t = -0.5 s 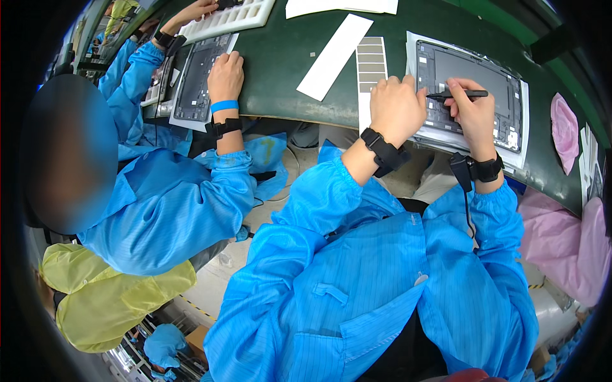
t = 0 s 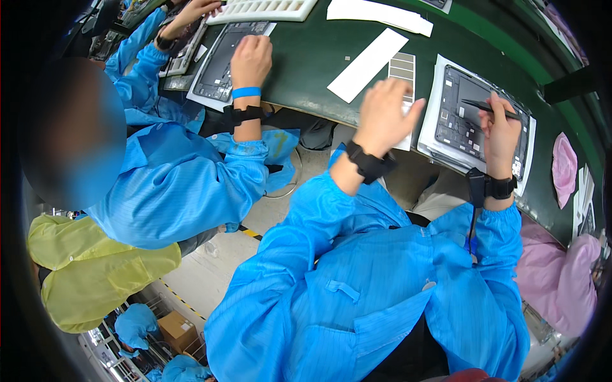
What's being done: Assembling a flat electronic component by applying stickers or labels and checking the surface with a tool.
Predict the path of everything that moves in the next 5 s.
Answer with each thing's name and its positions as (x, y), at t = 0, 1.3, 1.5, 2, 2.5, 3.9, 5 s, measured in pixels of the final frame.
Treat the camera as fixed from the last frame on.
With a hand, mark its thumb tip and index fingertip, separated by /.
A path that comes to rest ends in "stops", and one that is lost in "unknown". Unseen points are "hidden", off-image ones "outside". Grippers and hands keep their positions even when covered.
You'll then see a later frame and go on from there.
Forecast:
black tweezers: (491, 109) (448, 90) (439, 93) (423, 96) (495, 86) (473, 91) (419, 93)
left hand: (423, 106)/(412, 92) (412, 119)/(404, 85) (412, 120)/(404, 85) (412, 119)/(404, 86) (411, 89)/(407, 81) (395, 84)/(389, 75) (400, 117)/(398, 91)
right hand: (489, 94)/(481, 99) (443, 78)/(439, 77) (434, 81)/(433, 81) (414, 87)/(417, 85) (491, 74)/(485, 72) (468, 76)/(462, 84) (414, 85)/(412, 84)

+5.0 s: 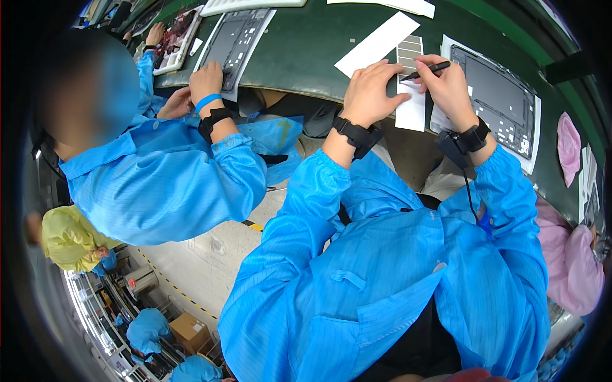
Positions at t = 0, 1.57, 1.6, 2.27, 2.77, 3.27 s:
black tweezers: (426, 72) (544, 108) stops
left hand: (407, 97)/(403, 71) (516, 119)/(520, 102) (516, 119)/(520, 102) (516, 120)/(521, 102) (517, 125)/(521, 106) (506, 117)/(515, 100)
right hand: (420, 63)/(417, 63) (542, 101)/(537, 98) (541, 101)/(537, 98) (541, 102)/(537, 98) (546, 103)/(542, 99) (536, 100)/(534, 99)

